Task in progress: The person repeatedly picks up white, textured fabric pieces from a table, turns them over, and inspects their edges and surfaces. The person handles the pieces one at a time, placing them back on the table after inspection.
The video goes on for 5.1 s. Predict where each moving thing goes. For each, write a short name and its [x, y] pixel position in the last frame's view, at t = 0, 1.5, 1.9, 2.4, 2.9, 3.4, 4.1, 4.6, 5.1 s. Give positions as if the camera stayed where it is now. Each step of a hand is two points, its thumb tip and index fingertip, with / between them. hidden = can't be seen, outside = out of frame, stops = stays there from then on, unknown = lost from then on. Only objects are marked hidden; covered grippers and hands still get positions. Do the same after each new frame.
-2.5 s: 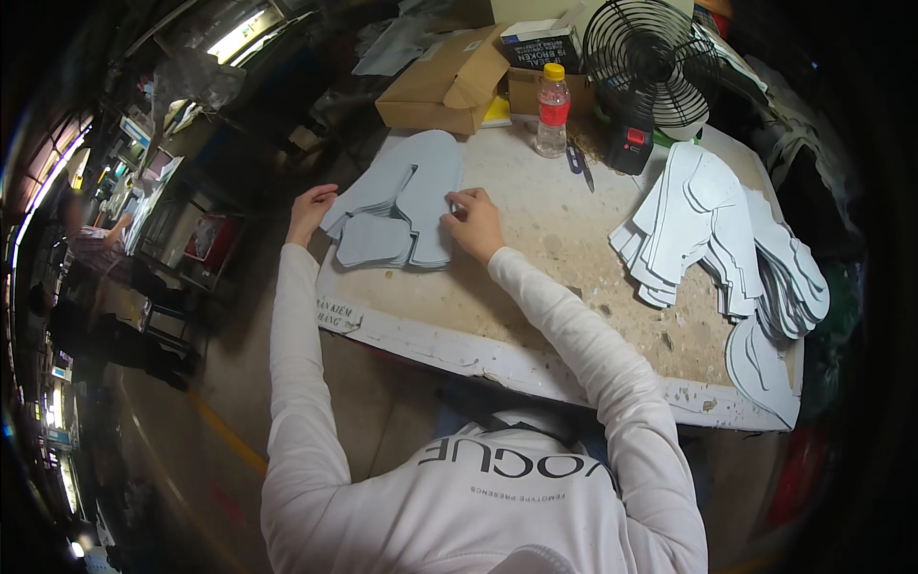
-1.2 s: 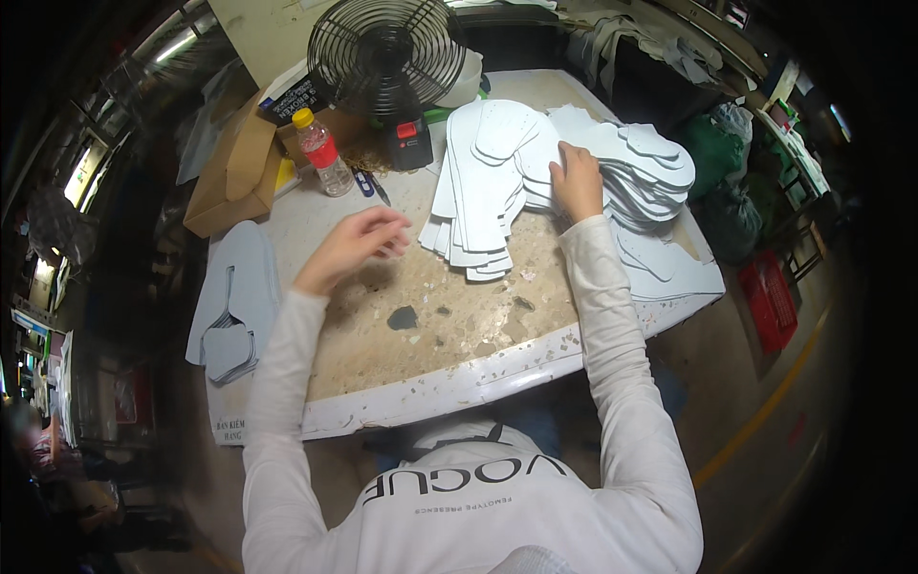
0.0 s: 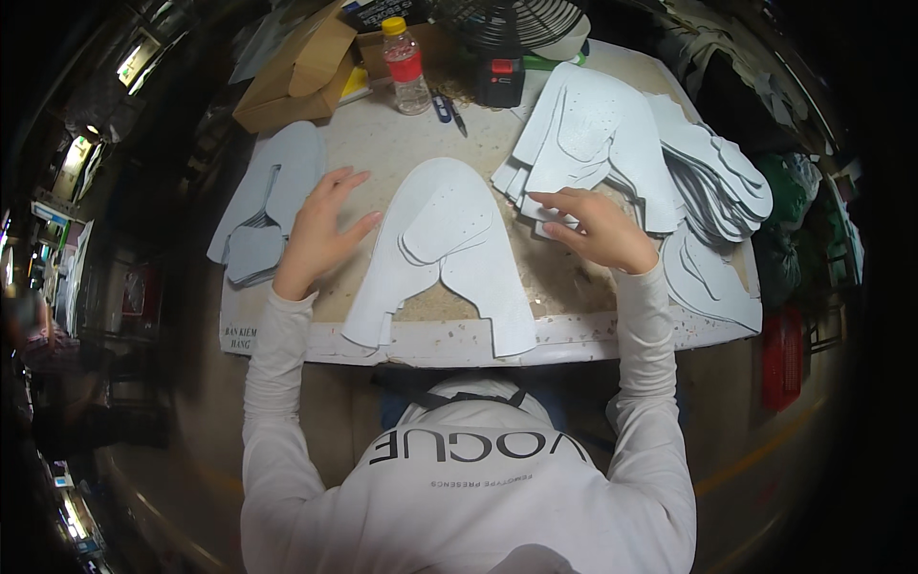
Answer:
large white U-shaped fabric piece: [466, 258] [466, 258] [466, 258] [466, 258] [466, 258] [466, 258] [485, 132] [474, 178] [444, 234]
small white tongue-shaped fabric piece: [446, 222] [478, 165] [444, 199] [278, 207] [260, 249] stops
small white tongue-shaped fabric piece: [430, 241] [403, 190] [419, 203] [269, 203] [259, 253] hidden hidden hidden hidden
left hand: [380, 220]/[374, 173] [394, 178]/[403, 167] [426, 191]/[432, 171] [268, 191]/[265, 179] [246, 236]/[233, 230] [278, 269]/[275, 276] [383, 259]/[375, 235] [341, 302]/[339, 275] [336, 251]/[338, 239]
right hand: [545, 227]/[530, 193] [501, 154]/[495, 147] [468, 185]/[465, 166] [481, 178]/[467, 166] [484, 182]/[470, 172] [490, 170]/[486, 160] [557, 121]/[556, 106] [603, 132]/[590, 99] [485, 215]/[478, 186]

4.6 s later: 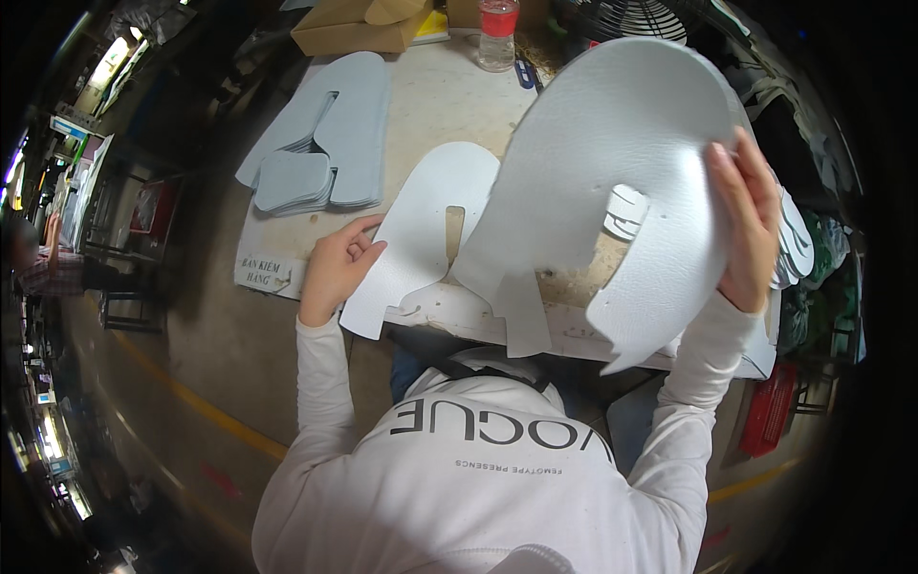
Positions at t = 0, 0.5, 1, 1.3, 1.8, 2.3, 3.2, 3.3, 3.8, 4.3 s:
large white U-shaped fabric piece: [628, 165] [512, 202] [517, 204] [529, 213] [532, 218] [531, 216] [507, 200] [499, 201] [489, 194] [504, 201]
left hand: [381, 250]/[383, 220] [392, 195]/[395, 182] [513, 173]/[505, 156] [518, 135]/[532, 154] [503, 133]/[524, 171] [502, 134]/[521, 171] [505, 122]/[487, 137] [492, 114]/[476, 132] [467, 101]/[453, 121] [474, 105]/[460, 124]
right hand: [717, 157]/[705, 119] [551, 192]/[550, 162] [562, 148]/[554, 133] [558, 142]/[537, 140] [572, 156]/[534, 178] [572, 152]/[528, 183] [487, 146]/[496, 150] [486, 158]/[499, 164] [502, 247]/[500, 232] [538, 344]/[544, 347]

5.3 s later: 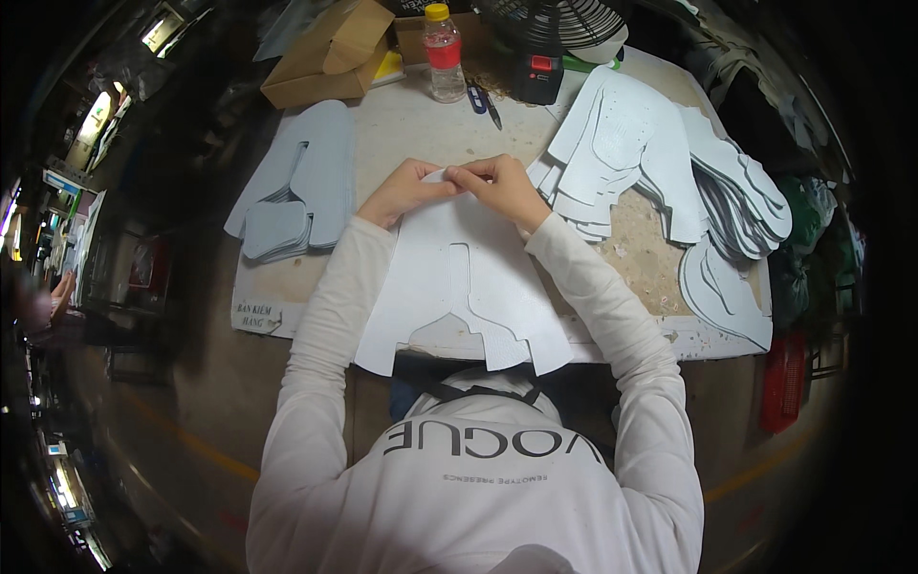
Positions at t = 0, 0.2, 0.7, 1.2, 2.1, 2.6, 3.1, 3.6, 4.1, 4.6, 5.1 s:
large white U-shaped fabric piece: [462, 231] [460, 233] [462, 228] [451, 234] [390, 321] stops
large white U-shaped fabric piece: [396, 281] [396, 281] [396, 281] [396, 281] [393, 211] [397, 174] [483, 242] [472, 253] [473, 255] [474, 237] [450, 240]
left hand: [459, 186]/[465, 180] [466, 198]/[466, 189] [440, 282]/[438, 271] [415, 358]/[425, 349] [410, 160]/[385, 168] [377, 120]/[371, 97] [472, 185]/[483, 196] [447, 173]/[477, 197] [442, 176]/[474, 199] [461, 169]/[455, 190] [419, 149]/[413, 174]
right hand: [454, 172]/[455, 175] [460, 166]/[465, 173] [464, 160]/[472, 167] [466, 158]/[476, 162] [510, 200]/[496, 186] [527, 170]/[518, 157] [515, 167]/[496, 186] [506, 181]/[480, 211] [504, 184]/[480, 222] [466, 202]/[475, 193] [429, 210]/[436, 207]

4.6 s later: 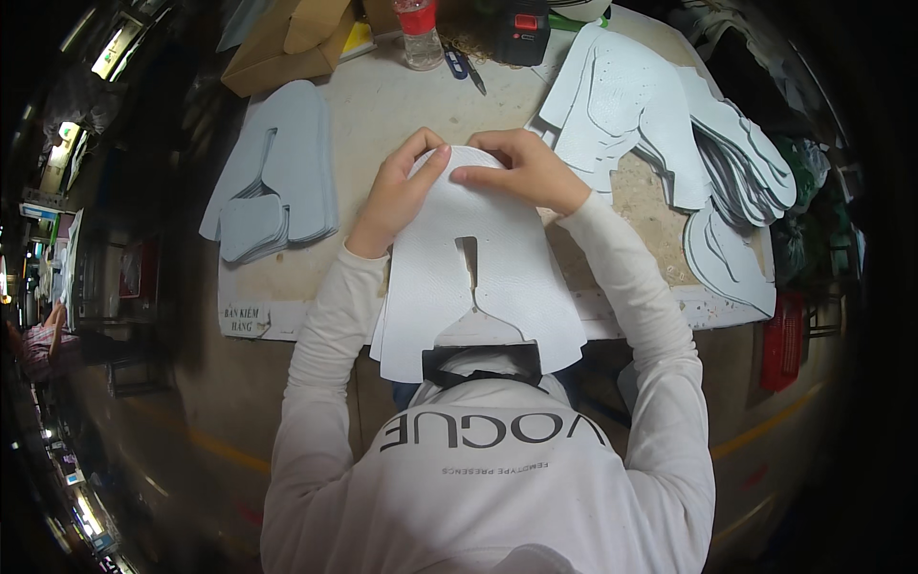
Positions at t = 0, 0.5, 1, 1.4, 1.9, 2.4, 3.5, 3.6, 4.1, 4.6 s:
large white U-shaped fabric piece: [379, 333] [379, 333] [379, 333] [379, 333] [379, 333] [379, 333] [379, 333] [379, 333] [379, 333] [515, 224]
large white U-shaped fabric piece: [468, 222] [440, 226] [437, 227] [442, 227] [475, 219] [471, 228] [496, 210] [497, 209] [479, 214] [505, 229]
left hand: [446, 146]/[442, 170] [398, 128]/[393, 155] [382, 120]/[379, 150] [386, 119]/[382, 148] [468, 156]/[464, 154] [474, 177]/[476, 173] [445, 356]/[456, 352] [439, 377]/[451, 372] [407, 286]/[386, 234] [450, 262]/[461, 222]
right hand: [455, 182]/[463, 171] [415, 195]/[421, 189] [474, 293]/[491, 294] [534, 369]/[549, 368] [600, 312]/[584, 317] [457, 162]/[462, 162] [491, 131]/[502, 142] [493, 132]/[503, 142] [522, 212]/[507, 187] [526, 238]/[507, 218]

